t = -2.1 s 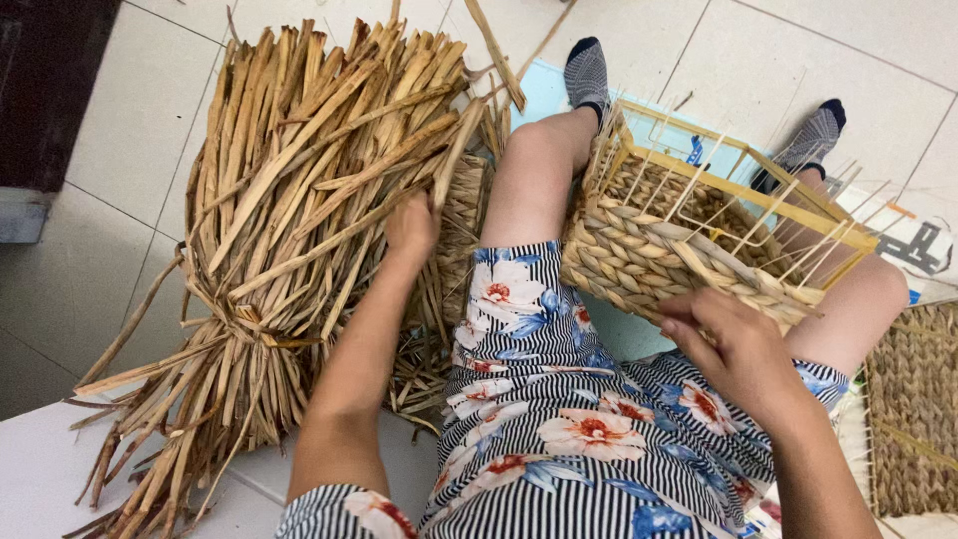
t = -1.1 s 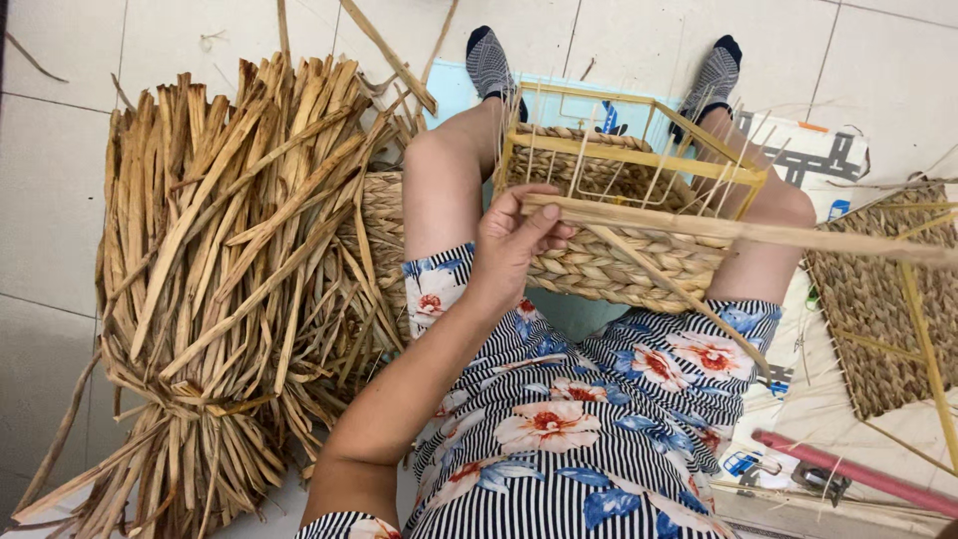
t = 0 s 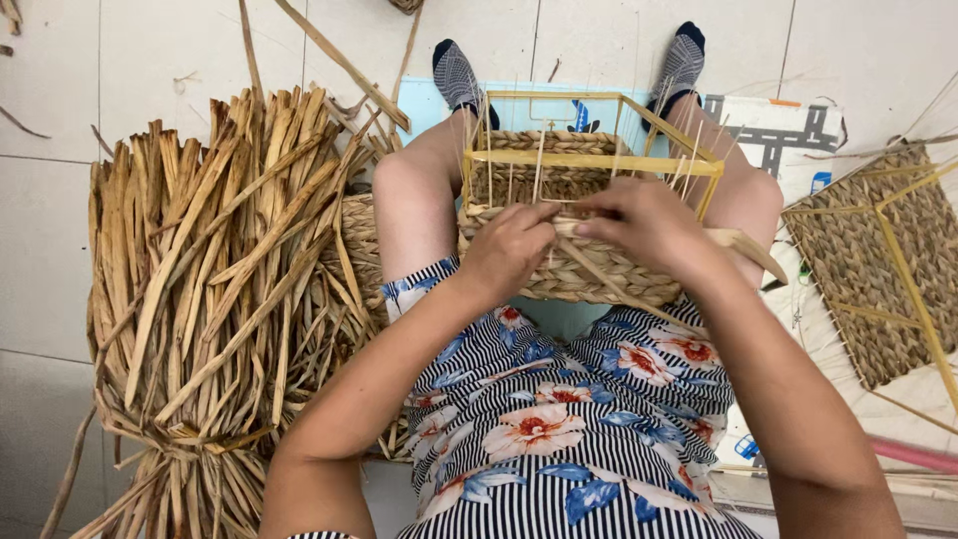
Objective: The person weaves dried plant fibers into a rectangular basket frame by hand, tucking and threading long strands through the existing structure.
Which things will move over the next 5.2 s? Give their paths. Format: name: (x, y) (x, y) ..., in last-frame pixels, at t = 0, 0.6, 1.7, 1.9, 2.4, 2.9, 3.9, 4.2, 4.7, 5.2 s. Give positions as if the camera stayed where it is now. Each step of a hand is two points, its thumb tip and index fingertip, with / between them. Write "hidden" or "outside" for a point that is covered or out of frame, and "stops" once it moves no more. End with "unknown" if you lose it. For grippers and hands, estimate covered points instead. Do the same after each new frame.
rectangular woven basket with yellow frame: (584, 202) (586, 198) (582, 196) (579, 200) (573, 208) (563, 202) (560, 197) (560, 200) (564, 206) (571, 214)
pale thick dried fiber strand: (721, 240) (715, 253) (719, 319) (732, 325) (669, 310) (653, 305) (653, 293) (652, 299) (652, 304) (663, 305)
thin tan dried fiber strand: (621, 295) (583, 251) (610, 303) (591, 364) (545, 255) (505, 162) hidden hidden (596, 213) (568, 211)
left hand: (555, 236)/(553, 233) (564, 208)/(567, 203) (561, 223)/(555, 210) (560, 223)/(558, 214) (555, 228)/(552, 217) (548, 220)/(537, 218) (547, 219)/(544, 212) (550, 219)/(548, 220) (552, 225)/(557, 217) (545, 231)/(553, 215)
right hand: (577, 230)/(579, 209) (594, 264)/(604, 252) (578, 220)/(585, 215) (576, 231)/(583, 225) (634, 148)/(623, 139) (561, 215)/(549, 213) (616, 125)/(624, 103) (618, 215)/(620, 208) (624, 236)/(624, 233) (571, 178)/(567, 158)

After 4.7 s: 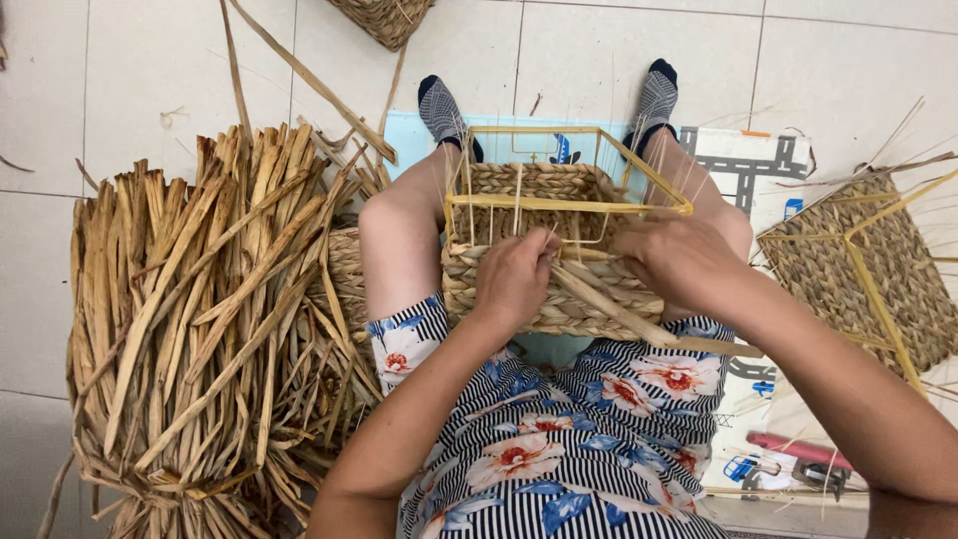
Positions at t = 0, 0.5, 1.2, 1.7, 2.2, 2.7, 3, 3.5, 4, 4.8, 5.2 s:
pale thick dried fiber strand: (651, 332) (662, 334) (669, 323) (675, 322) (836, 271) (705, 230) (709, 235) (740, 267) (735, 305) (644, 271) (701, 279)
thin tan dried fiber strand: (596, 253) (566, 243) (677, 283) (699, 277) (656, 243) (592, 278) (605, 313) (598, 335) (595, 331) hidden hidden
left hand: (550, 257)/(554, 249) (543, 263)/(550, 247) (539, 251)/(539, 249) (583, 246)/(590, 246) (589, 263)/(587, 257) (587, 253)/(587, 252) (582, 254)/(583, 248) (574, 253)/(582, 249) (590, 254)/(579, 256) (609, 260)/(605, 257) (608, 244)/(602, 249)
right hand: (621, 266)/(621, 263) (569, 216)/(564, 197) (777, 311)/(793, 323) (816, 304)/(821, 301) (705, 234)/(713, 236) (611, 299)/(620, 290) (605, 290)/(605, 282) (610, 275)/(594, 281) (627, 281)/(632, 267) (673, 245)/(686, 246) (630, 251)/(616, 252)

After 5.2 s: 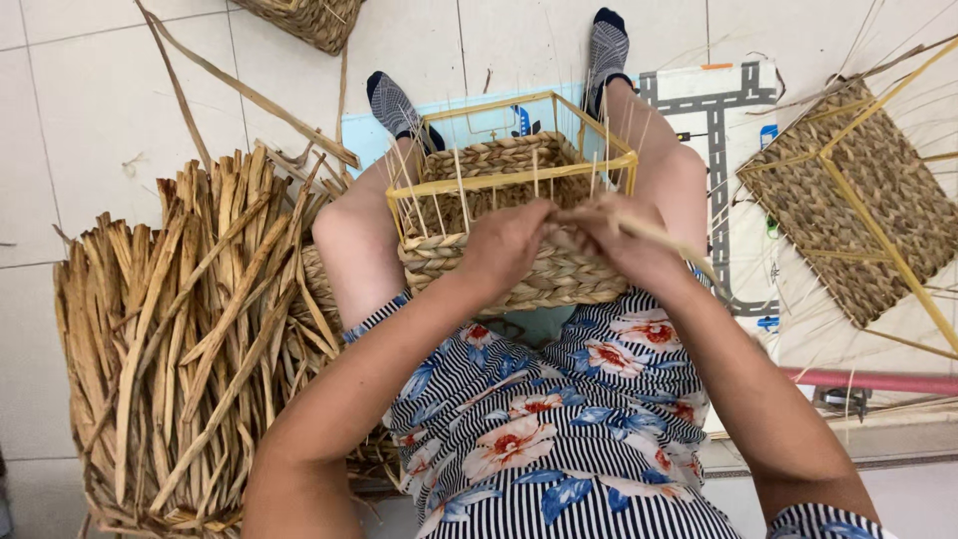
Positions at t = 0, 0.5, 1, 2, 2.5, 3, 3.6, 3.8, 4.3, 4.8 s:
pale thick dried fiber strand: (656, 237) (626, 331) (620, 329) (703, 131) (710, 256) (728, 270) (759, 239) (781, 252) (640, 298) (602, 361)
left hand: (555, 218)/(551, 224) (556, 229)/(554, 233) (560, 224)/(548, 232) (577, 227)/(566, 227) (586, 207)/(586, 212) (581, 210)/(578, 210) (607, 227)/(600, 218) (610, 222)/(599, 216) (601, 216)/(596, 207) (611, 209)/(616, 186)
right hand: (581, 220)/(568, 224) (599, 233)/(595, 205) (595, 246)/(594, 233) (603, 230)/(599, 224) (622, 226)/(614, 222) (621, 236)/(628, 238) (638, 229)/(639, 219) (645, 214)/(651, 203) (631, 215)/(622, 225) (623, 229)/(628, 217)

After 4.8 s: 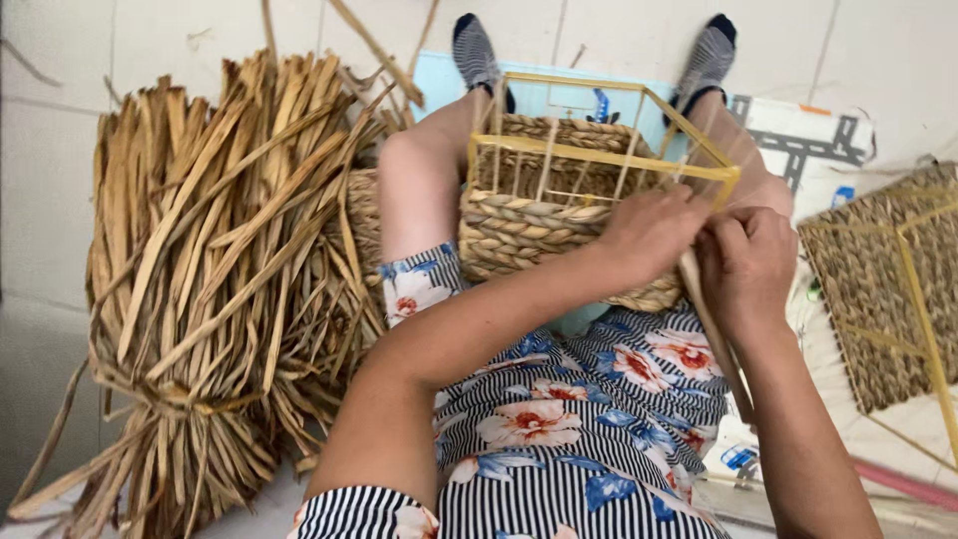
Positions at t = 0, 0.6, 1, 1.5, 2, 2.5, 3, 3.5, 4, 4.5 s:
rectangular woven basket with yellow frame: (587, 195) (594, 190) (594, 190) (594, 190) (594, 190) (594, 190) (594, 190) (593, 175) stops
pale thick dried fiber strand: (716, 337) (647, 315) (647, 315) (647, 315) (647, 315) (647, 315) (647, 315) (885, 307) (841, 309) outside
long golden dried fiber strand: hidden hidden (266, 185) (356, 192) (581, 245) (745, 263) (726, 268) (714, 227) (833, 277) (854, 287)
left hand: (692, 213)/(705, 192) (324, 189)/(316, 193) (251, 239)/(250, 229) (383, 215)/(373, 213) (470, 207)/(473, 203) (563, 221)/(554, 201) (704, 261)/(699, 253) (689, 232)/(692, 224) (693, 197)/(697, 190) (706, 216)/(691, 207)
right hand: (701, 236)/(711, 225) (725, 242)/(747, 245) (750, 239)/(768, 239) (687, 249)/(692, 248) (746, 312)/(748, 308) (864, 282)/(922, 254) (721, 287)/(729, 263) (716, 240)/(717, 215) (707, 260)/(723, 238) (737, 217)/(756, 208)

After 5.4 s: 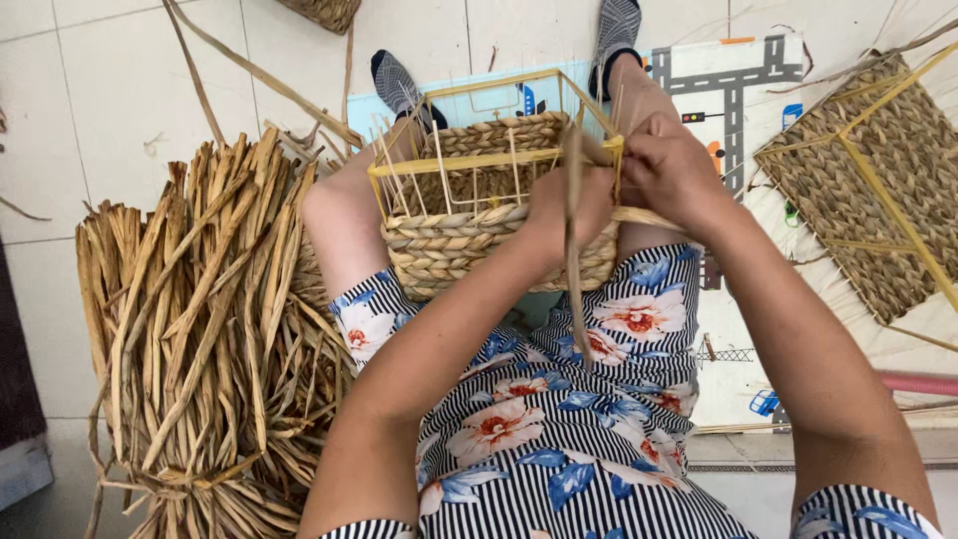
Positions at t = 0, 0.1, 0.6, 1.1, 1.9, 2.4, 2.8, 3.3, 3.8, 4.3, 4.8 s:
rectangular woven basket with yellow frame: (497, 187) (493, 190) (495, 189) (494, 182) (488, 184) (475, 192) (539, 240) (545, 182) (554, 171) (556, 174) (561, 167)
pale thick dried fiber strand: (573, 165) (539, 161) (645, 147) (651, 144) (758, 166) (689, 196) (627, 467) (498, 327) (433, 255) (407, 277) (397, 288)
long golden dried fiber strand: (656, 220) (645, 221) (661, 221) (677, 222) (653, 232) (684, 177) (613, 450) (551, 286) (548, 226) (566, 224) (581, 219)
left hand: (597, 191)/(597, 203) (592, 194)/(598, 193) (599, 191)/(601, 186) (599, 190)/(600, 188) (614, 200)/(623, 182) (569, 218)/(561, 213) (449, 392)/(457, 379) (380, 249)/(380, 244) (393, 215)/(390, 209) (389, 223)/(382, 213) (403, 221)/(406, 212)
right hand: (623, 167)/(622, 156) (637, 161)/(642, 156) (685, 145)/(684, 130) (703, 159)/(714, 166) (659, 234)/(656, 242) (725, 153)/(726, 129) (731, 73)/(716, 78) (704, 164)/(720, 150) (602, 219)/(610, 190) (419, 216)/(416, 227) (468, 215)/(458, 189)

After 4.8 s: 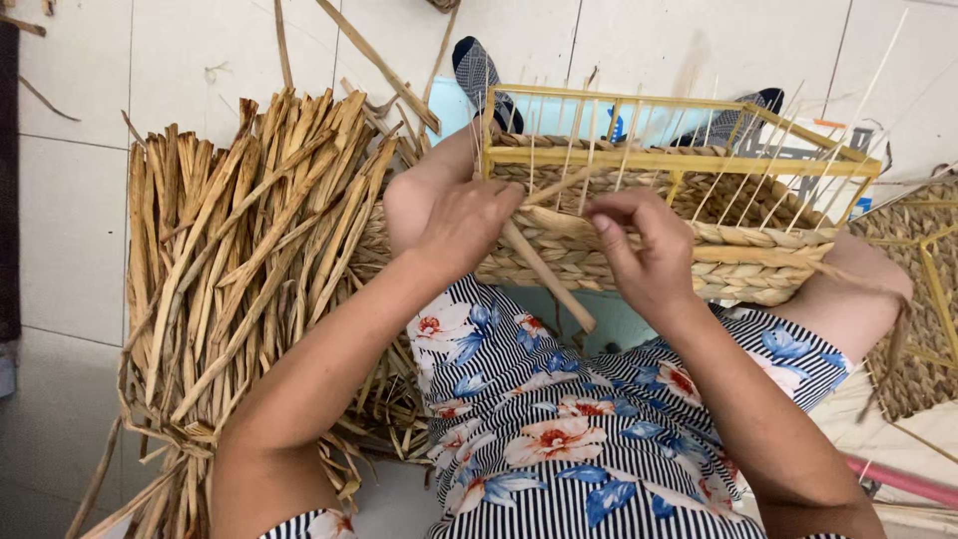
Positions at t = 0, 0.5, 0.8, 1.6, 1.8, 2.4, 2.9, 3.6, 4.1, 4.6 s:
pale thick dried fiber strand: (546, 277) (552, 279) (539, 266) (567, 204) (608, 208) (575, 227) (579, 237) (612, 295) (623, 305) (639, 312)
long golden dried fiber strand: (704, 253) (726, 293) (720, 263) (721, 310) (723, 341) (699, 337) (747, 185) (749, 191) (761, 288) (743, 278)
left hand: (502, 211)/(508, 203) (510, 196)/(510, 187) (516, 211)/(522, 205) (515, 213)/(514, 204) (523, 201)/(531, 195) (535, 198)/(532, 193) (550, 210)/(547, 201) (550, 205)/(558, 195) (559, 204)/(560, 189) (548, 240)/(555, 229)
right hand: (592, 221)/(594, 194) (598, 257)/(613, 251) (568, 293)/(584, 258) (539, 210)/(537, 202) (558, 241)/(555, 240) (592, 241)/(605, 237) (618, 205)/(621, 201) (592, 229)/(585, 220) (648, 256)/(656, 254) unknown

